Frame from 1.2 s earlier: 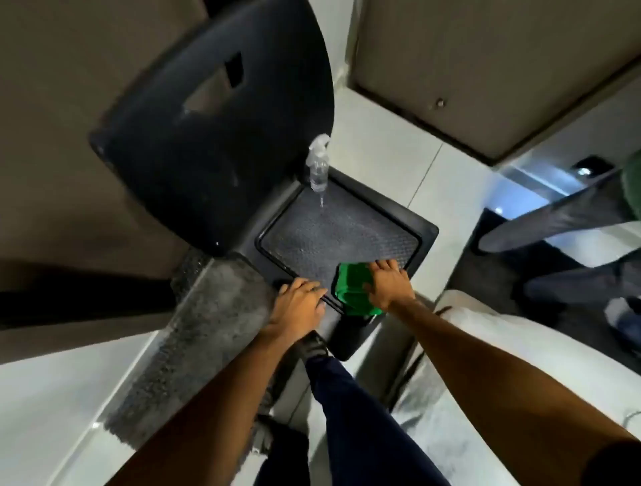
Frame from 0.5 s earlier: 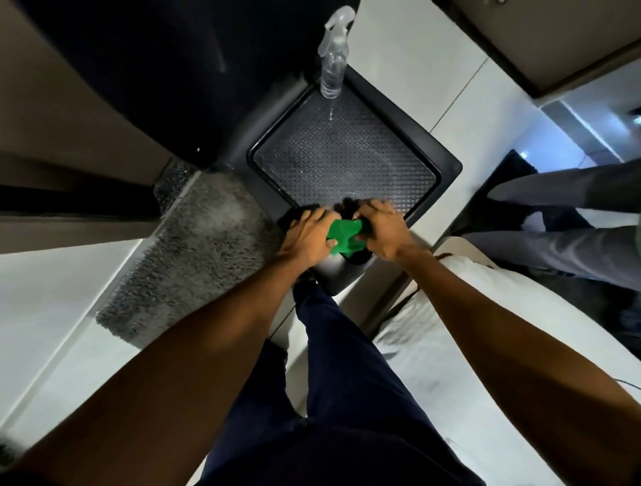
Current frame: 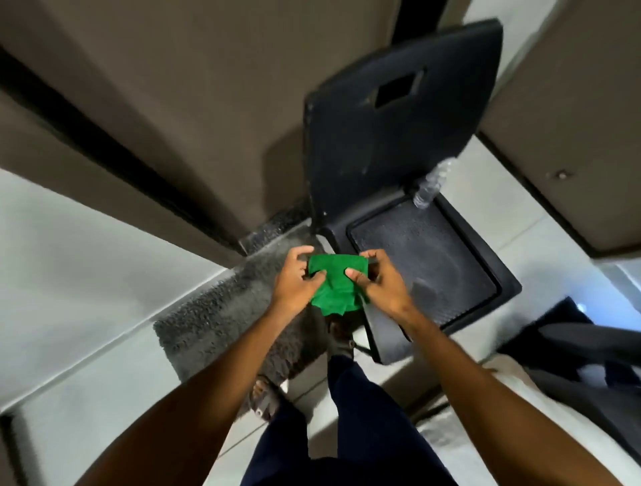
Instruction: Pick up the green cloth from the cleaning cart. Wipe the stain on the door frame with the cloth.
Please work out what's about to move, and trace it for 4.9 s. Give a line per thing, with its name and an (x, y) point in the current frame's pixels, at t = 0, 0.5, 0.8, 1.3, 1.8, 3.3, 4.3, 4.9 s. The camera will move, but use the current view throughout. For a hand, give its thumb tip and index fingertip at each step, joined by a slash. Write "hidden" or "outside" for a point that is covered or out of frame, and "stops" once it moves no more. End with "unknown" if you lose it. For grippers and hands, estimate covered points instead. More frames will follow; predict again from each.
green cloth: (338, 282) outside hidden hidden hidden hidden hidden hidden
left hand: (322, 276)/(314, 255) outside unknown
right hand: (347, 274)/(358, 262) (19, 193)/(16, 145) unknown

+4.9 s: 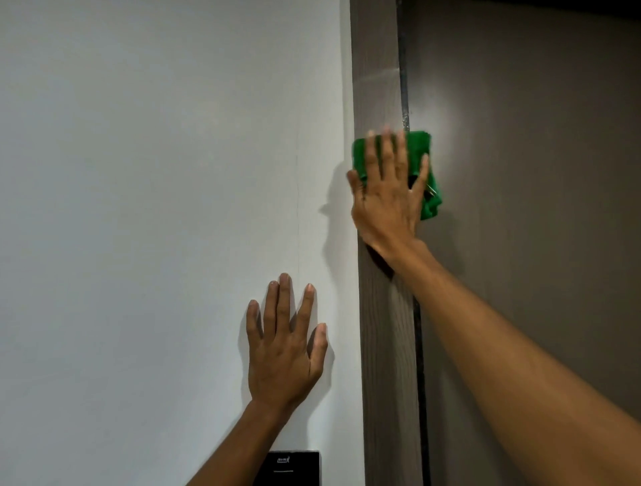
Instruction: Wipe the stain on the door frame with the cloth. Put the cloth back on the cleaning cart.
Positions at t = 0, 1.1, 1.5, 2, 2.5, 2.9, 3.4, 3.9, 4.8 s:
green cloth: (395, 172) (380, 142) (387, 139) (386, 80) (408, 232) (411, 374) outside outside hidden
left hand: (318, 327)/(302, 286) (321, 329)/(305, 286) (323, 246)/(315, 206) (314, 170)/(301, 137) (327, 330)/(317, 288) (378, 394)/(365, 375) outside outside unknown
right hand: (355, 171)/(377, 134) (338, 158)/(349, 113) (345, 151)/(359, 107) (344, 84)/(364, 44) (368, 231)/(388, 191) (396, 396)/(391, 342) outside outside unknown

